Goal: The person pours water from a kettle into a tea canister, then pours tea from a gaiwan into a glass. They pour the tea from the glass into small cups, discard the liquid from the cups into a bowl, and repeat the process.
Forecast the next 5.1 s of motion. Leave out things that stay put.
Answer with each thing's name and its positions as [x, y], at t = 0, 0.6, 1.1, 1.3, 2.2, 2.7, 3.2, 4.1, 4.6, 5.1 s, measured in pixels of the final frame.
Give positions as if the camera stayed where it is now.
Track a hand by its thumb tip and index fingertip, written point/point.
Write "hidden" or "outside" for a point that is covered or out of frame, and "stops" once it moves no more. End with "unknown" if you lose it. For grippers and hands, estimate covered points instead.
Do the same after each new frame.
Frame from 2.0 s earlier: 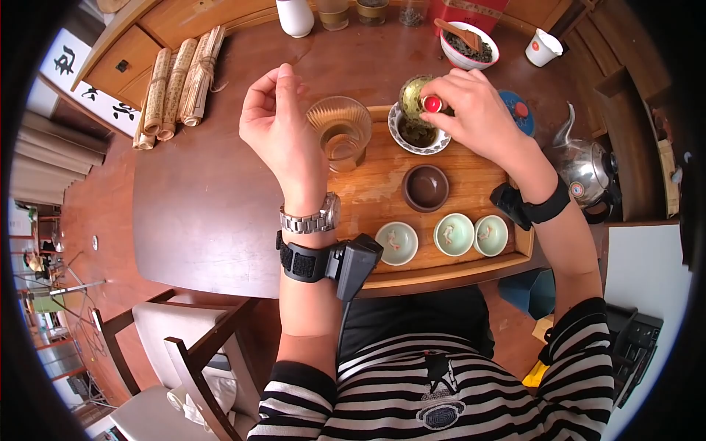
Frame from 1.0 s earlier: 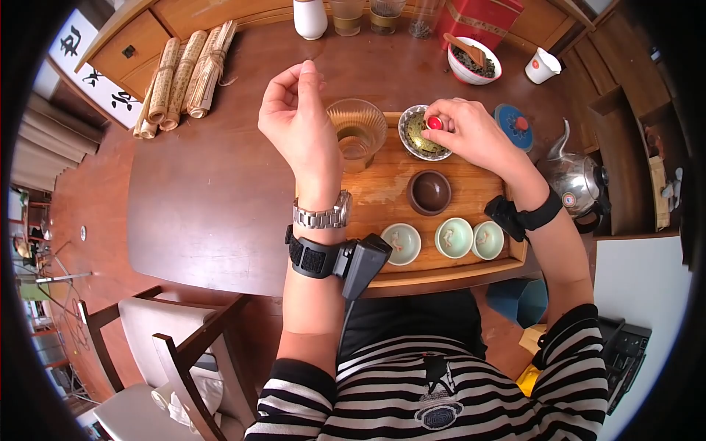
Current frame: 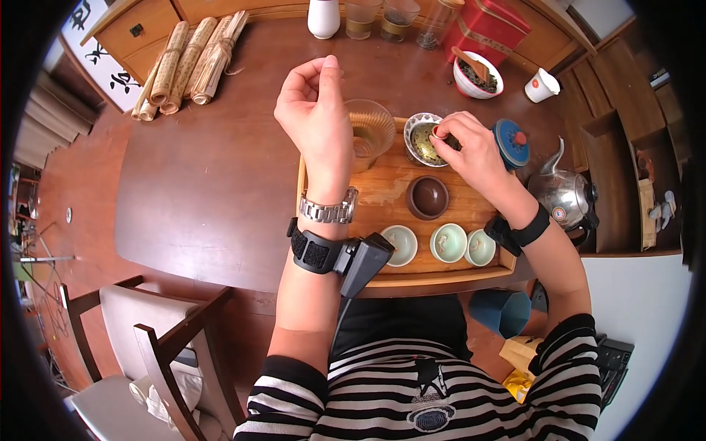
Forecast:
green-gold gaiwan lid with red knob: [430, 141] [432, 141] [432, 141] [439, 133] [413, 109] [402, 112] [396, 113] [386, 122] [377, 120] hidden
patterned gaiwan bowl: [428, 142] [428, 142] [428, 141] [436, 133] [408, 110] [399, 110] [394, 109] [385, 112] [376, 114] [375, 114]
left hand: [331, 59]/[332, 62] [332, 58]/[334, 62] [331, 57]/[333, 63] [327, 57]/[330, 63] [311, 58]/[315, 60] [308, 57]/[312, 59] stops
right hand: [436, 140]/[444, 134] [421, 172]/[438, 132] [421, 160]/[438, 131] [430, 154]/[446, 122] [424, 136]/[409, 92] [419, 132]/[387, 92] [417, 134]/[377, 96] [415, 125]/[352, 106] [385, 109]/[353, 114] [378, 109]/[354, 113]

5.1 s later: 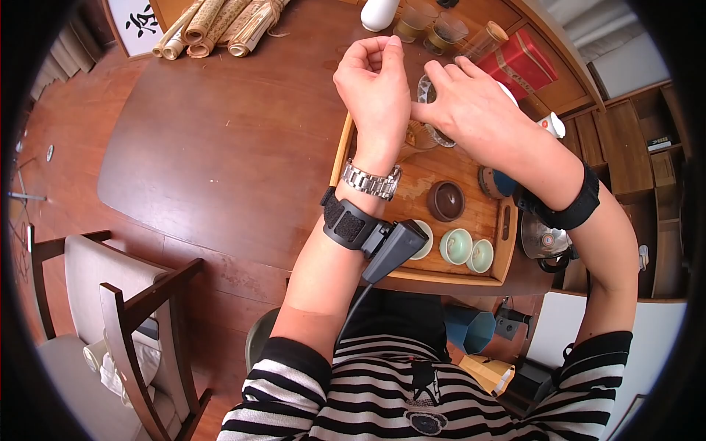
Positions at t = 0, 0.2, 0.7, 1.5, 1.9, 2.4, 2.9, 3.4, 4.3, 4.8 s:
green-gold gaiwan lid with red knob: hidden hidden hidden [455, 113] [479, 113] [459, 139] [459, 149] [459, 149] [458, 147] [472, 137]
patterned gaiwan bowl: [439, 112] [438, 112] [438, 113] [452, 110] [470, 120] [455, 140] [456, 148] stops
left hand: [397, 39]/[396, 42] [397, 39]/[396, 43] [398, 39]/[397, 43] [402, 42]/[400, 45] [404, 42]/[402, 46] [409, 45]/[403, 47] stops
right hand: [443, 109]/[420, 106] [442, 109]/[420, 107] [442, 110]/[417, 108] [464, 134]/[447, 96] [464, 133]/[484, 103] [446, 154]/[469, 130] [449, 171]/[472, 143] [467, 150]/[470, 133] [467, 146]/[465, 133] [481, 138]/[474, 125]

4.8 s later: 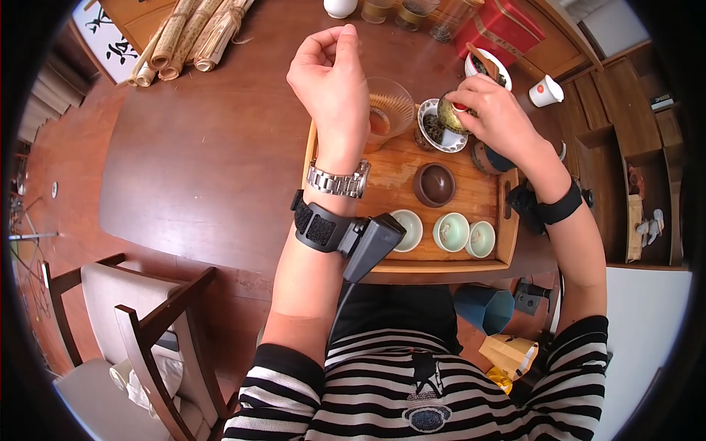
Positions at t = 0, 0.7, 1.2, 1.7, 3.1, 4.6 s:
green-gold gaiwan lid with red knob: [455, 112] [443, 123] stops
ribbed glass pitcher: [385, 110] [385, 110] [385, 110] [385, 110] [378, 114] [397, 201]
left hand: [352, 26]/[352, 30] [352, 27]/[351, 31] [352, 28]/[352, 32] [397, 22]/[365, 24] [394, 139]/[367, 100] [372, 206]/[400, 162]
right hand: [462, 112]/[452, 100] [450, 124]/[449, 109] [452, 129]/[449, 105] [534, 203]/[539, 191] [486, 246]/[511, 223] [459, 251]/[486, 223]

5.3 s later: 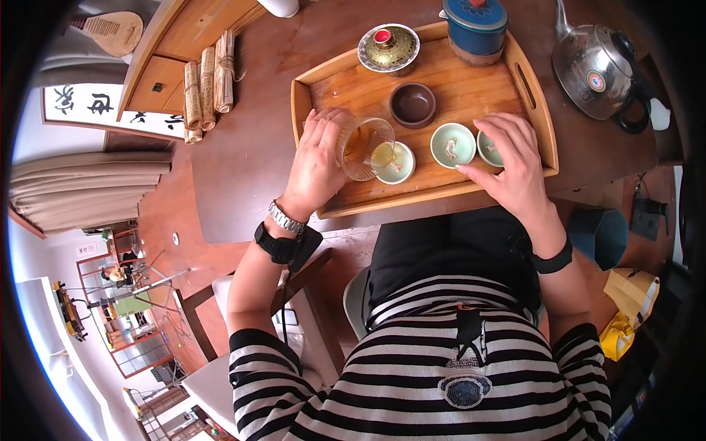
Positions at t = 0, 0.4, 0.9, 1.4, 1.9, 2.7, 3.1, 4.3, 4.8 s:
ribbed glass pitcher: [364, 148] [363, 146] [362, 144] [362, 129] [406, 130] [421, 133] [422, 127] [467, 127] [469, 128]

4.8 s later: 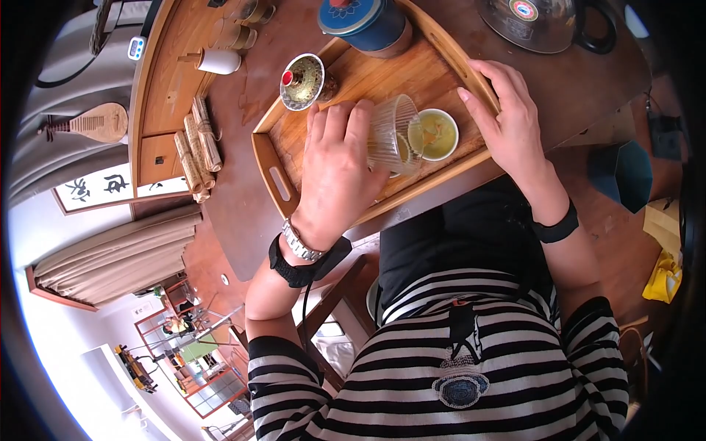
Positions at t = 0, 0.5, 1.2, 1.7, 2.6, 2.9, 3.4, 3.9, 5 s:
ribbed glass pitcher: [389, 136] [400, 139] [342, 136] [255, 146] [265, 127] [260, 134] stops
left hand: [369, 161]/[369, 105] [381, 151]/[394, 108] [346, 151]/[311, 107] [276, 152]/[249, 139] [281, 132]/[256, 128] [265, 157]/[241, 154] [288, 185]/[266, 184] [286, 184]/[267, 184] [293, 188]/[268, 189]

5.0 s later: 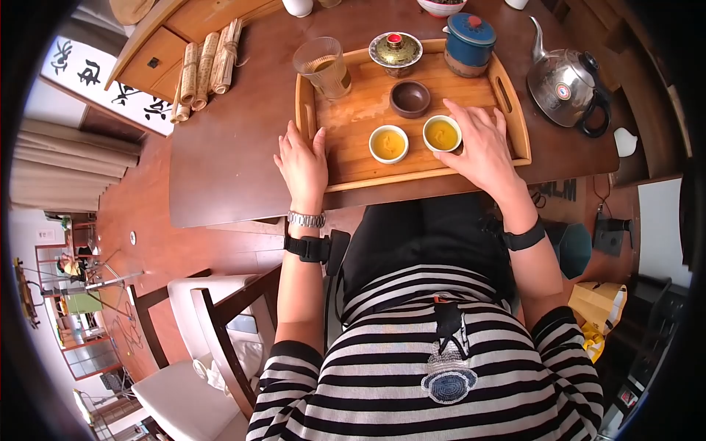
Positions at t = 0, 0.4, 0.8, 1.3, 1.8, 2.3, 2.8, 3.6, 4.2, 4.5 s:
small celadon teacup: [442, 135] [433, 139] [432, 140] [432, 140] [432, 140] [432, 140] [427, 144] stops
left hand: [323, 131]/[289, 123] [324, 131]/[288, 124] [348, 137]/[317, 117] [404, 161]/[374, 113] [400, 160]/[375, 116] [400, 160]/[375, 116] [400, 161]/[374, 116] [400, 160]/[373, 113] [426, 117]/[393, 76] [429, 120]/[395, 73]
right hand: [444, 153]/[451, 101] [437, 155]/[441, 105] [436, 161]/[442, 106] [470, 151]/[484, 105] [466, 152]/[478, 106] [439, 159]/[445, 105] [431, 162]/[435, 109] [497, 114]/[512, 98] [498, 117]/[513, 103] unknown

